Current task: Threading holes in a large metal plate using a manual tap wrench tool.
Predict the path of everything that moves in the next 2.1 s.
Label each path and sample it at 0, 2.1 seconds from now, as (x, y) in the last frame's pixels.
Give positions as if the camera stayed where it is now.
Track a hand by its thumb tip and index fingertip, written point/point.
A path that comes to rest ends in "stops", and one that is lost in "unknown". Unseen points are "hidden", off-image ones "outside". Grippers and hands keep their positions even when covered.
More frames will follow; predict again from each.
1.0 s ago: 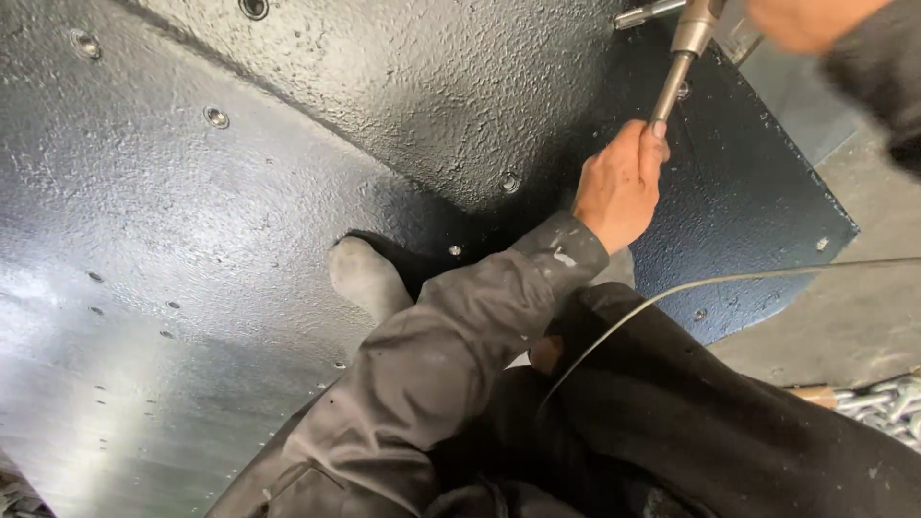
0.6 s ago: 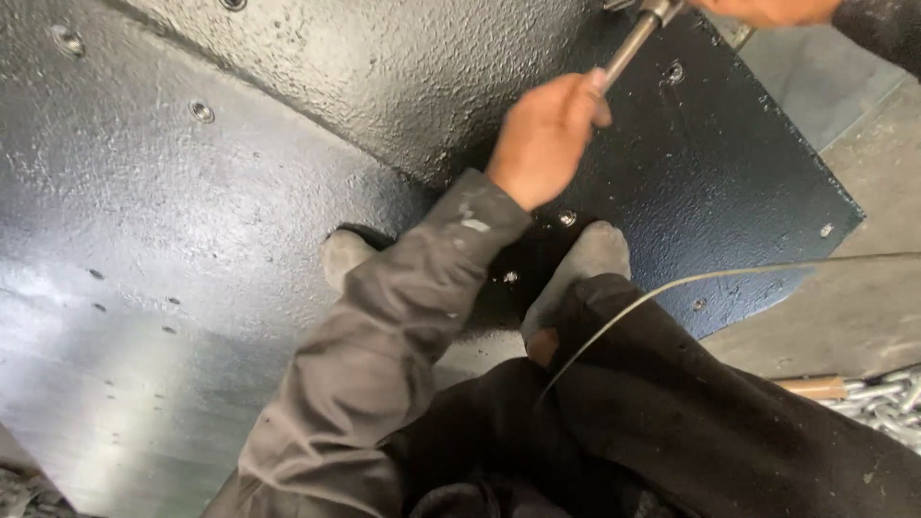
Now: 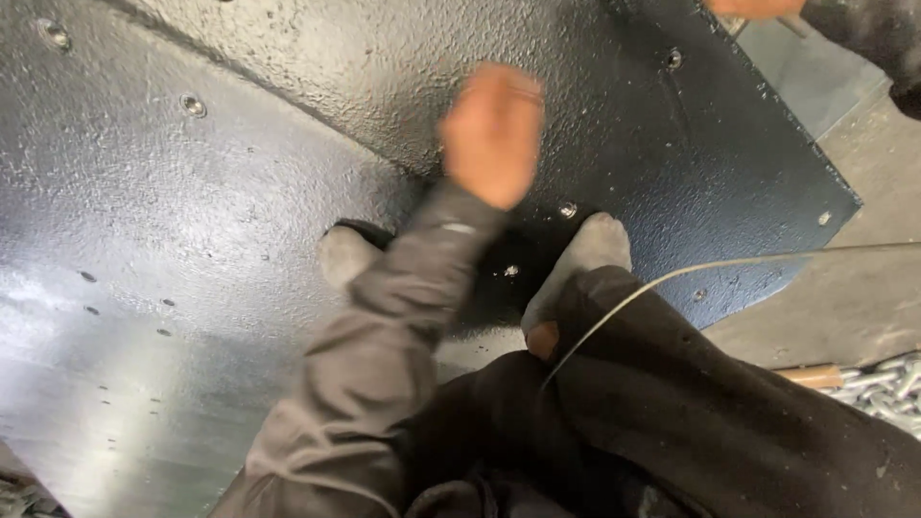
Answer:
left hand: (524, 92)/(523, 86) (407, 76)/(401, 69)
right hand: (586, 238)/(592, 235) (725, 22)/outside

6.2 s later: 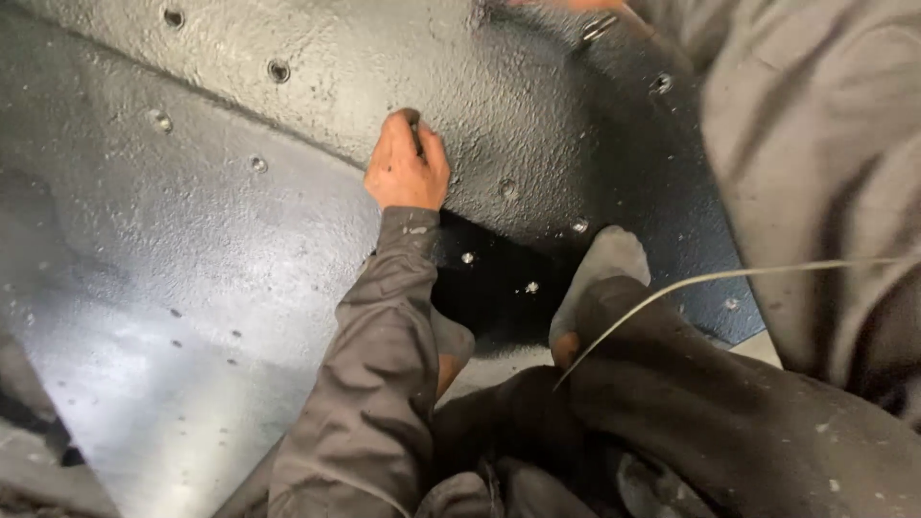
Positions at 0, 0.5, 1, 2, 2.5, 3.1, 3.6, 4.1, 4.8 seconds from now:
steel tap wrench with tap: hidden (619, 18) (630, 22) (617, 28) (600, 32) (610, 40) (612, 34) (614, 29) (609, 54)
left hand: (421, 125)/(414, 115) (421, 126)/(408, 115) (506, 110)/(484, 93) (482, 69)/(528, 34) outside (492, 71)/(531, 35) outside (538, 150)/(537, 106) outside

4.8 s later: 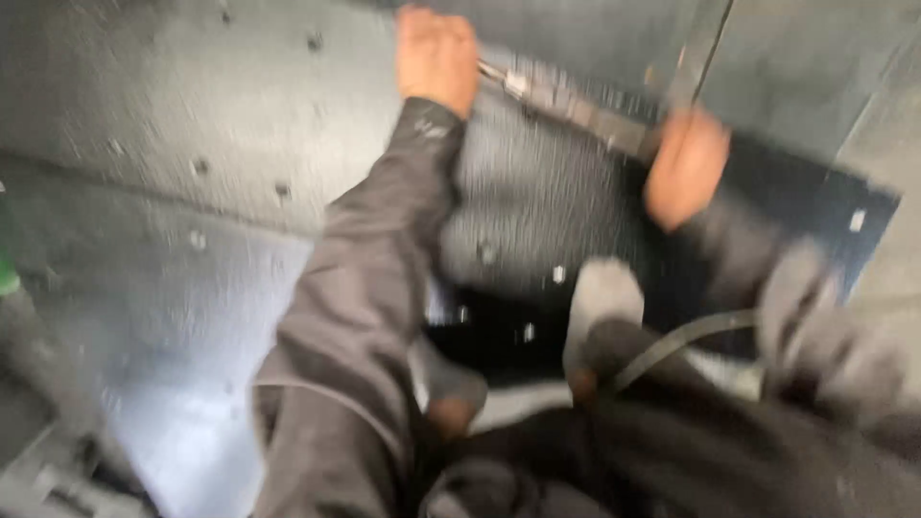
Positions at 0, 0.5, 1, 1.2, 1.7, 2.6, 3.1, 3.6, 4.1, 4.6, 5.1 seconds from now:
steel tap wrench with tap: (555, 101) (570, 57) (583, 20) (556, 61) (535, 83) (583, 90) (552, 99) (575, 73) (548, 64) (577, 81) hidden
left hand: (458, 39)/(450, 41) (629, 284)/(632, 274) (282, 218)/(266, 204) (320, 211)/(292, 192) (324, 202)/(297, 186) (324, 202)/(301, 183) (327, 192)/(291, 178) (322, 199)/(300, 182) (323, 203)/(288, 182) (321, 197)/(299, 179) (324, 197)/(301, 177)
right hand: (677, 121)/(679, 115) (395, 69)/(409, 59) outside (639, 101)/(647, 124) (592, 137)/(545, 104) (619, 123)/(645, 102) (462, 113)/(462, 140) (630, 82)/(664, 33) (545, 167)/(562, 197) (663, 41)/(685, 30) unknown

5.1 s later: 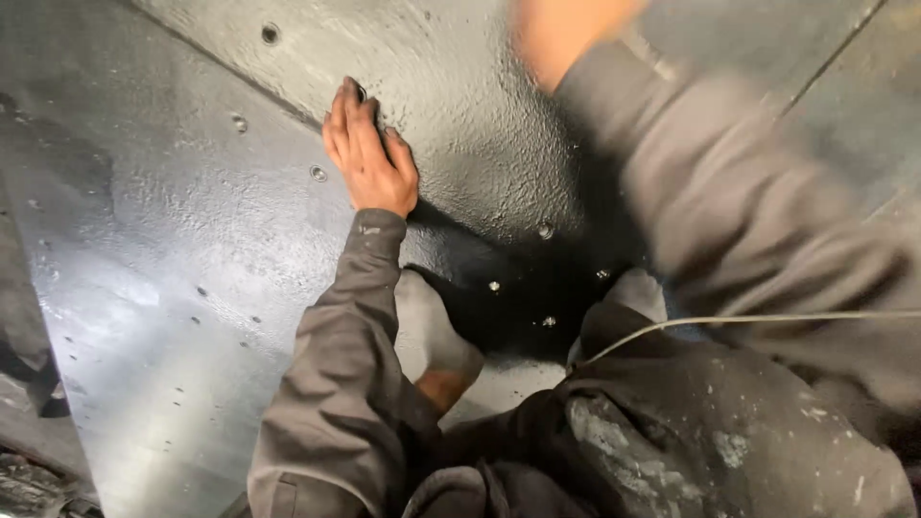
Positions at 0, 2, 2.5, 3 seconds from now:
steel tap wrench with tap: hidden (689, 84) (676, 109) hidden
left hand: (386, 126)/(369, 94) (686, 247)/(639, 181) unknown

